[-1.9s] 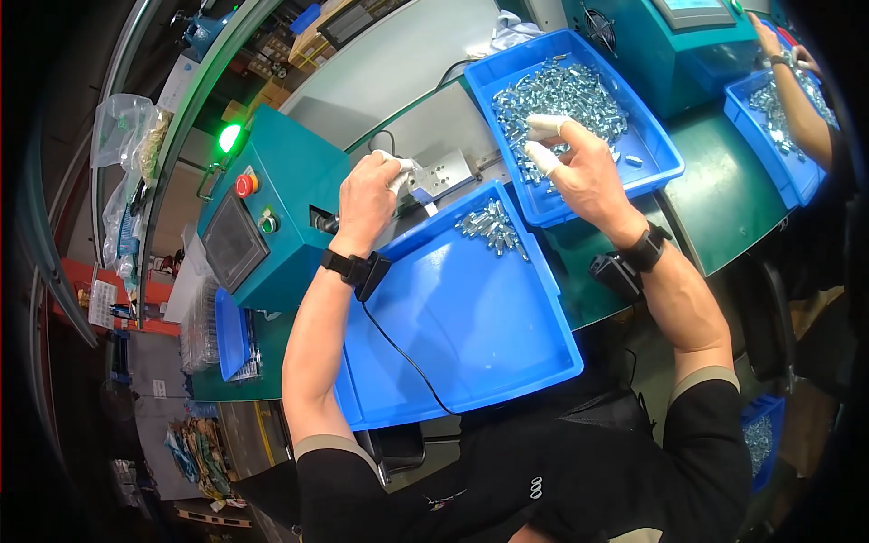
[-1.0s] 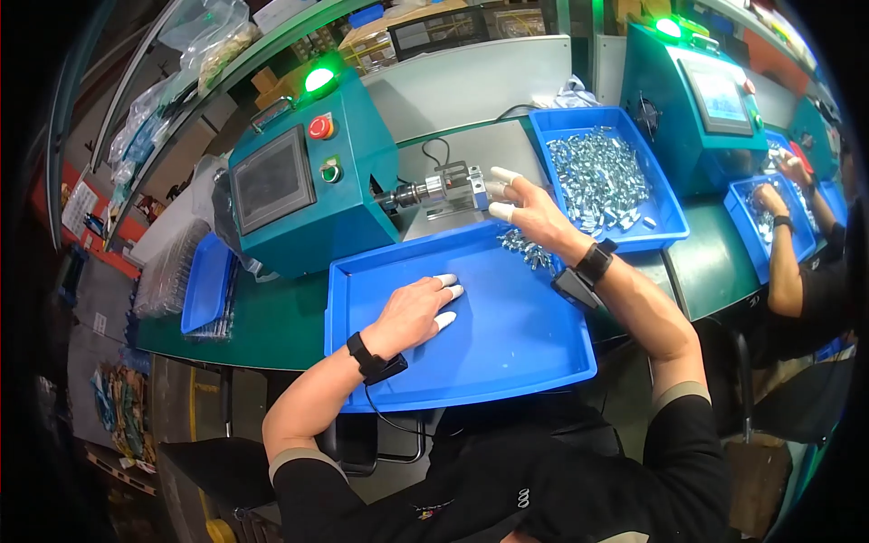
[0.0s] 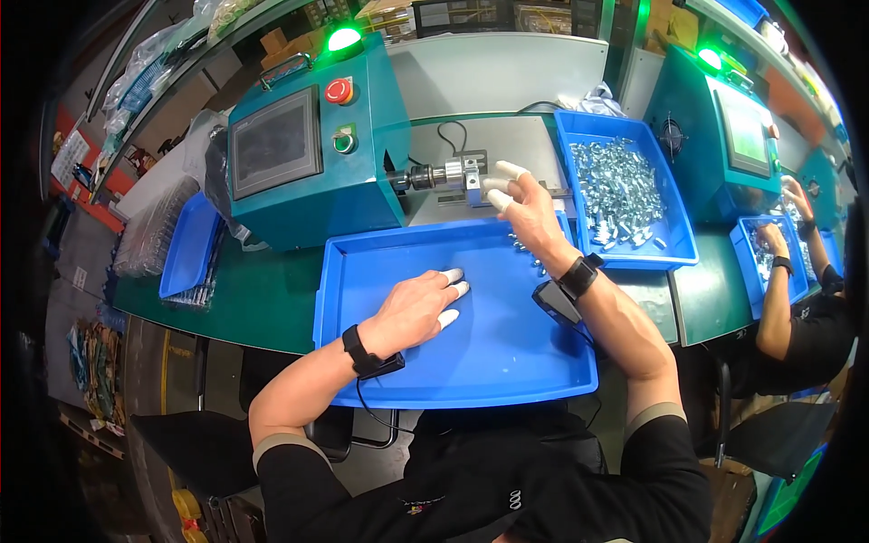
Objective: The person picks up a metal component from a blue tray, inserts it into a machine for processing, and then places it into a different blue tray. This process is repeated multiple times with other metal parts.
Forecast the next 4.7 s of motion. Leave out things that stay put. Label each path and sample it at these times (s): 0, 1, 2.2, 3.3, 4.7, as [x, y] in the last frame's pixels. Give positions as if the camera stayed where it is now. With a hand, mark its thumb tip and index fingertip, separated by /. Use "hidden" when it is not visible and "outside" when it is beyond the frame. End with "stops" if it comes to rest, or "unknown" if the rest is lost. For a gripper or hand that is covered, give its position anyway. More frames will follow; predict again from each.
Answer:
small silver metal sleeve: [464, 168] [492, 161] hidden hidden hidden
small silver metal sleeve: hidden hidden [538, 263] [478, 169] [478, 170]
sliding metal fixture with blue block: [483, 183] [498, 184] [517, 188] stops
left hand: [450, 314]/[464, 287] [449, 312]/[463, 286] [533, 285]/[533, 274] [477, 169]/[484, 163] [473, 170]/[482, 165]
right hand: [490, 194]/[496, 165] [487, 163]/[510, 133] [624, 189]/[636, 164] [588, 202]/[592, 179] [577, 205]/[581, 185]

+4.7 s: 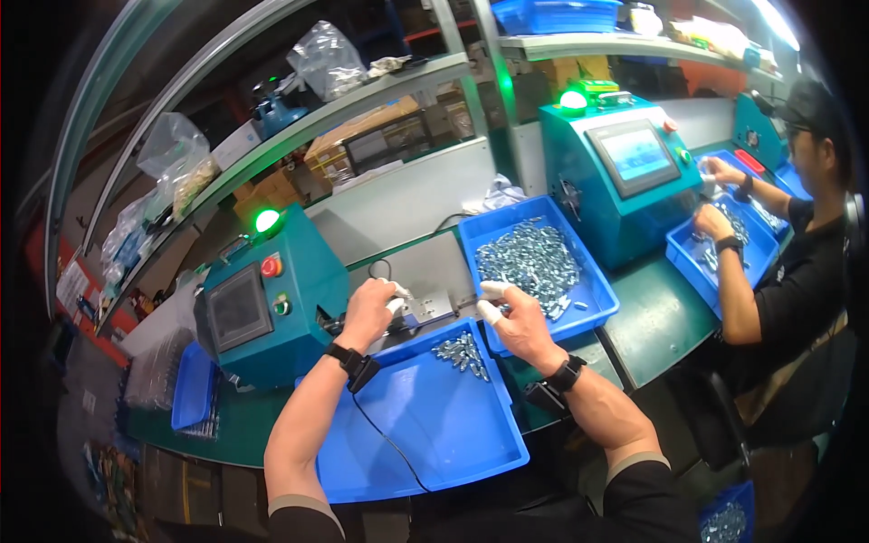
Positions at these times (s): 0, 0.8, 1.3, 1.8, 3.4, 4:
sliding metal fixture with blue block: [428, 308] [428, 308] [428, 308] [416, 308] [410, 311] [430, 308]
left hand: [398, 302]/[404, 296] [398, 327]/[405, 314] [276, 429]/[275, 419] [283, 434]/[277, 423] stops
right hand: [483, 308]/[485, 288] [494, 307]/[495, 292] [460, 313]/[458, 283] [425, 321]/[427, 289] [414, 323]/[417, 293] [417, 285]/[423, 255]

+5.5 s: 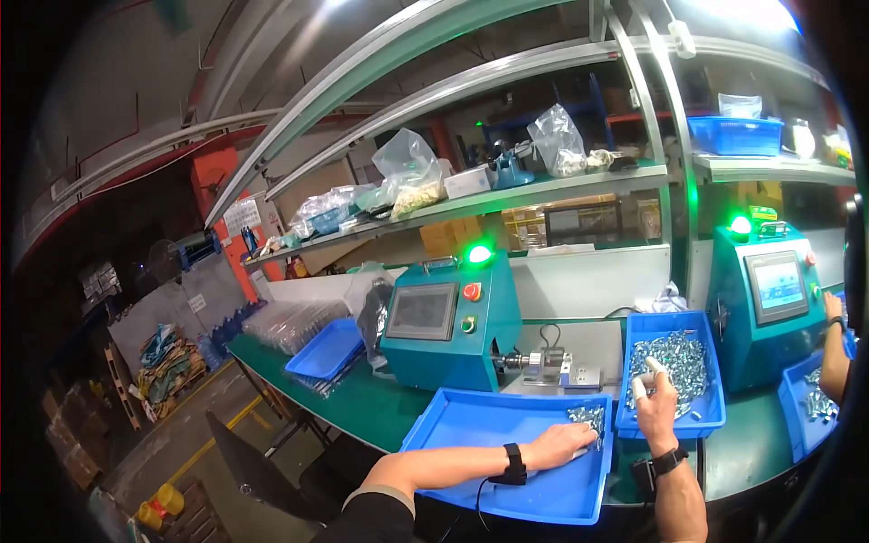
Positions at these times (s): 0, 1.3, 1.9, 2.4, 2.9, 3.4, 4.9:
small silver metal sleeve: hidden [582, 427] [560, 362] [563, 356] [565, 358] [563, 357] [548, 356]
sliding metal fixture with blue block: [580, 375] [580, 375] [580, 375] [580, 375] [580, 375] [580, 375] [562, 365]
left hand: [587, 445]/[587, 437] [575, 432]/[579, 423] [554, 368]/[559, 360] [558, 357]/[562, 350] [561, 357]/[565, 352] [557, 359]/[566, 357] [495, 442]/[502, 431]
right hand: [642, 375]/[652, 354] [640, 382]/[645, 367] [630, 391]/[635, 375] [627, 394]/[631, 378] [627, 394]/[631, 379] [629, 393]/[633, 379] [571, 356]/[577, 344]

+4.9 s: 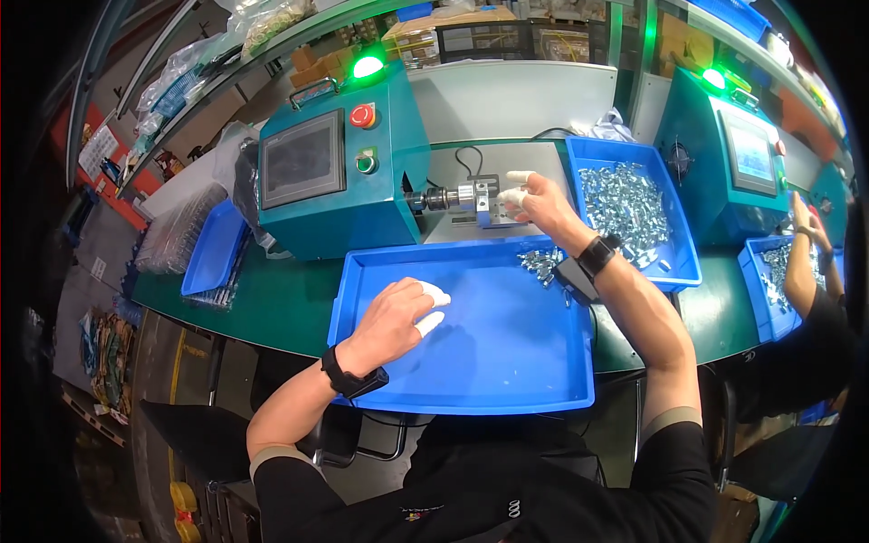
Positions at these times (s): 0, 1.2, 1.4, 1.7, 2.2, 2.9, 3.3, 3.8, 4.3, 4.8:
small silver metal sleeve: hidden hidden hidden [532, 302] [480, 195] [480, 193] [480, 193] [480, 193] [480, 193] [499, 190]
sliding metal fixture with blue block: [494, 204] [521, 210] [521, 210] [521, 210] [521, 210] [521, 210] [494, 206] [494, 205] [494, 205] [522, 211]
left hand: [438, 320]/[443, 304] [554, 312]/[562, 298] [551, 309]/[558, 298] [537, 306]/[542, 296] [494, 193]/[499, 186] [466, 280]/[474, 266] [448, 311]/[456, 297] [436, 320]/[445, 305] [432, 331]/[441, 316] [451, 332]/[462, 318]
right hand: [506, 192]/[507, 176] [558, 163]/[573, 145] [622, 183]/[640, 164] [635, 217]/[644, 198] [630, 227]/[631, 211] [550, 226]/[551, 191] [503, 220]/[498, 189] [508, 202]/[511, 183] [494, 191]/[501, 176] [501, 187]/[513, 161]

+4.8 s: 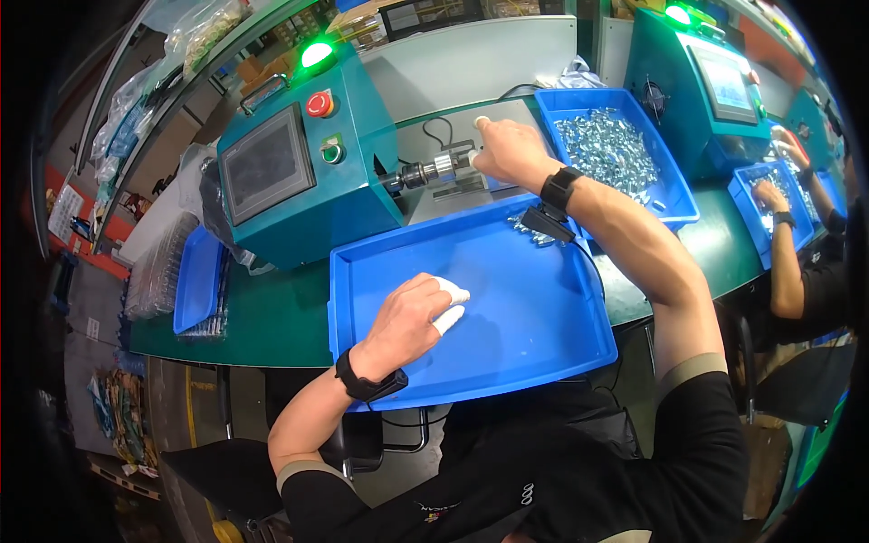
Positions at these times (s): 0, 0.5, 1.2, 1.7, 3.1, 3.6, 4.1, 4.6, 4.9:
small silver metal sleeve: hidden [526, 234] [543, 149] [485, 139] [480, 153] hidden hidden hidden hidden
left hand: [455, 314]/[464, 297] [518, 246]/[523, 235] [535, 168]/[540, 162] [469, 143]/[471, 134] [468, 150]/[476, 150] [478, 150]/[481, 150] [481, 156]/[482, 155] [472, 162]/[475, 159] [478, 157]/[480, 156]
right hand: [476, 154]/[483, 125] [602, 142]/[618, 116] [637, 154]/[640, 134] [638, 157]/[637, 138] [619, 158]/[613, 147] [594, 161]/[586, 149] [538, 173]/[534, 156] [513, 171]/[520, 144] [536, 173]/[540, 147]

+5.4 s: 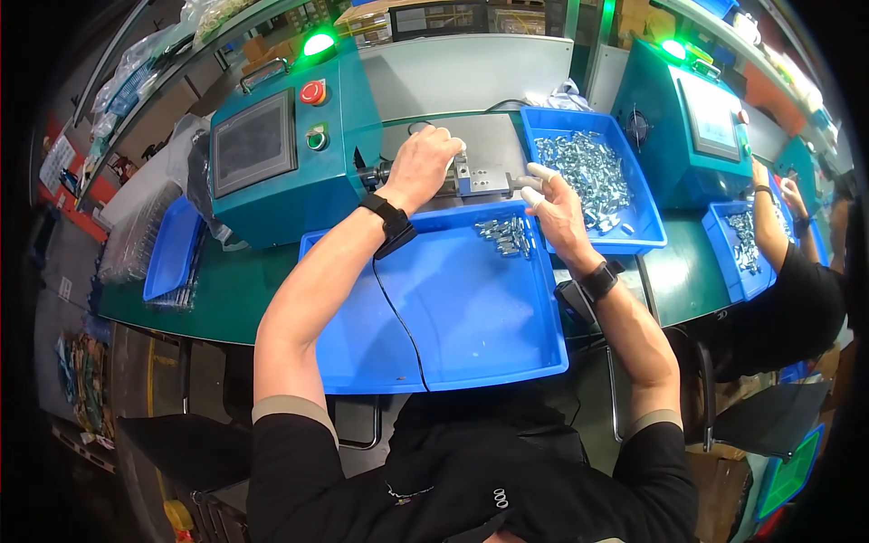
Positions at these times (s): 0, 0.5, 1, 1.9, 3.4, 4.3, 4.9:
small silver metal sleeve: [458, 157] [457, 164] [429, 166] [429, 166] hidden hidden hidden
small silver metal sleeve: hidden hidden hidden [506, 253] [472, 232] [458, 161] [457, 164]
sliding metal fixture with blue block: [482, 179] [482, 179] [448, 176] [505, 175] stops
left hand: [448, 158]/[460, 152] [447, 166]/[461, 159] [390, 245]/[396, 229] [491, 270]/[498, 257] [463, 242]/[469, 234] [445, 162]/[456, 158] [445, 197]/[456, 185]
right hand: [524, 190]/[528, 166] [502, 193]/[507, 162] [455, 190]/[453, 159] [523, 178]/[524, 155] [551, 150]/[574, 125] [551, 209]/[564, 187] [523, 203]/[529, 173]

